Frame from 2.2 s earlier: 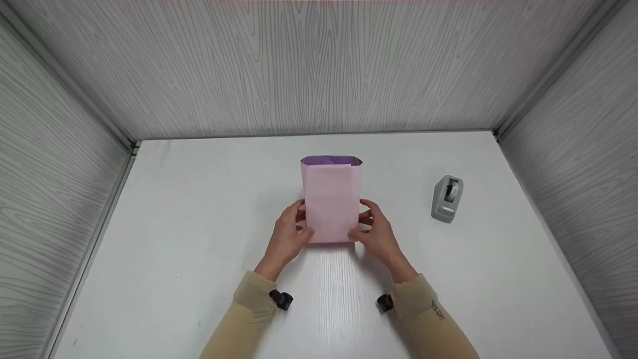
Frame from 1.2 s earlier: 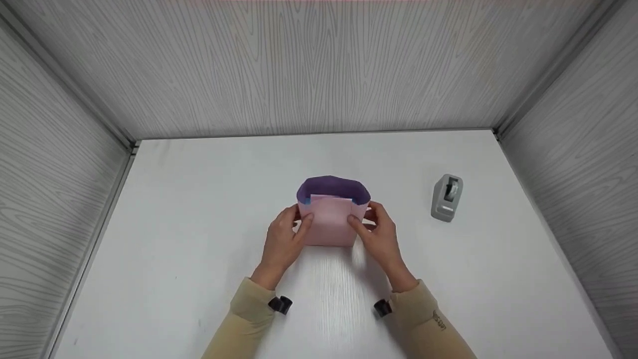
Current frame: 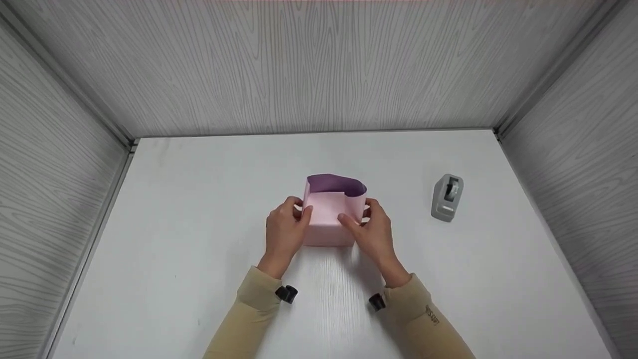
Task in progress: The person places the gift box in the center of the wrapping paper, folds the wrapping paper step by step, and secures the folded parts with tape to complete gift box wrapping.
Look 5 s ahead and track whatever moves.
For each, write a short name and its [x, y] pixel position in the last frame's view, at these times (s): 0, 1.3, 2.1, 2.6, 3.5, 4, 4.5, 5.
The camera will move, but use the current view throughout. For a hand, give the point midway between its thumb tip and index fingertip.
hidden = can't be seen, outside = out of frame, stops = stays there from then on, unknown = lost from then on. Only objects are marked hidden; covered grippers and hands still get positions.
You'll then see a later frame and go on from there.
right hand: [345, 203] [349, 202] [349, 202] [348, 198] [352, 202] [357, 212] [357, 214] [357, 208]

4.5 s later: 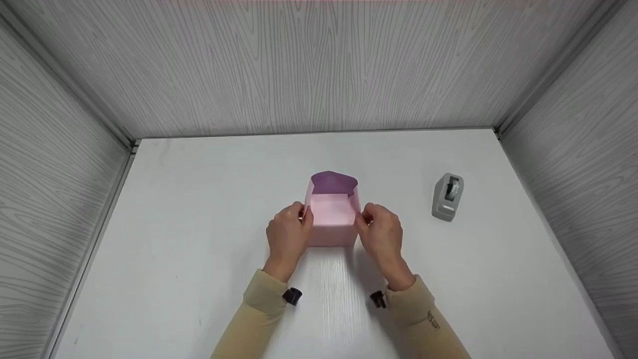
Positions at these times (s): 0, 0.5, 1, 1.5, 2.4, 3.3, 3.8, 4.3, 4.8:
right hand: [357, 214] [357, 208] [355, 192] [352, 186] [349, 205] [355, 213] [358, 208] [358, 185] [357, 182]

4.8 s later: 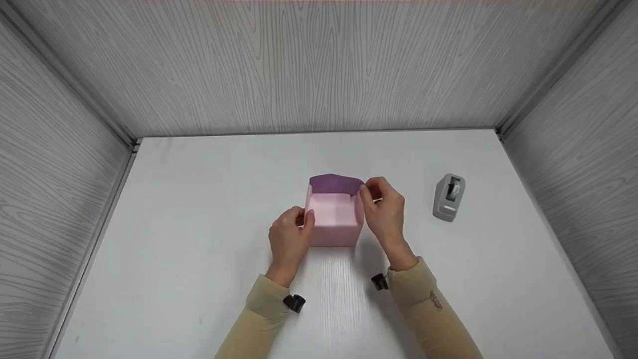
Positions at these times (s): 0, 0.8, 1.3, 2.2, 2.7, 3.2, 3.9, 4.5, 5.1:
right hand: [358, 182] [355, 207] [351, 209] [329, 210] [338, 208] [352, 211] [338, 208] [347, 193] [346, 193]

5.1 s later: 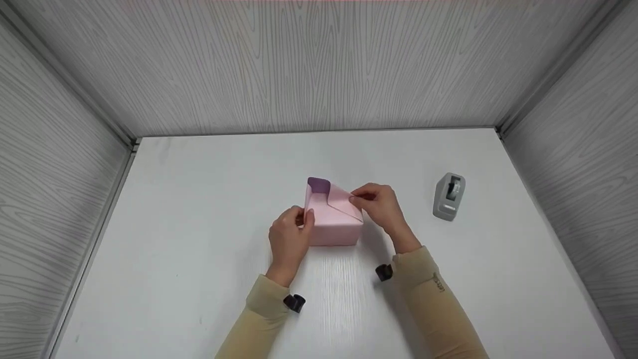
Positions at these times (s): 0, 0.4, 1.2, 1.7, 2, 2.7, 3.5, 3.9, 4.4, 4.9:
right hand: [346, 192] [346, 192] [335, 188] [329, 181] [328, 179] [342, 208] stops

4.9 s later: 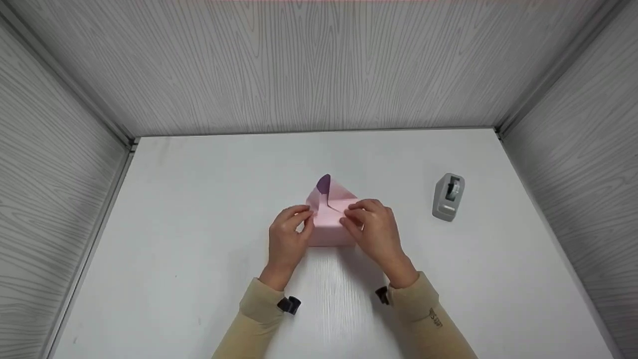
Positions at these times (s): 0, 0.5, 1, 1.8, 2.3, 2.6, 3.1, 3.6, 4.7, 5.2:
left hand: [308, 209] [318, 208] [322, 211] [325, 208] [311, 188] [313, 190] [312, 193] [320, 187] [331, 180] [331, 178]

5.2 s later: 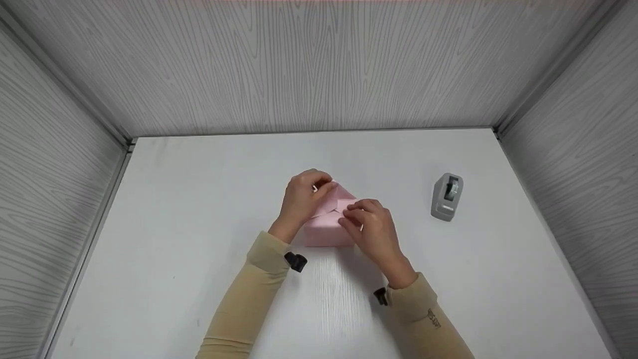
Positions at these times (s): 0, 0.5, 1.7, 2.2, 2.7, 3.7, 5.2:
left hand: [330, 178] [330, 178] [310, 193] [311, 192] [319, 188] [330, 183] [328, 217]

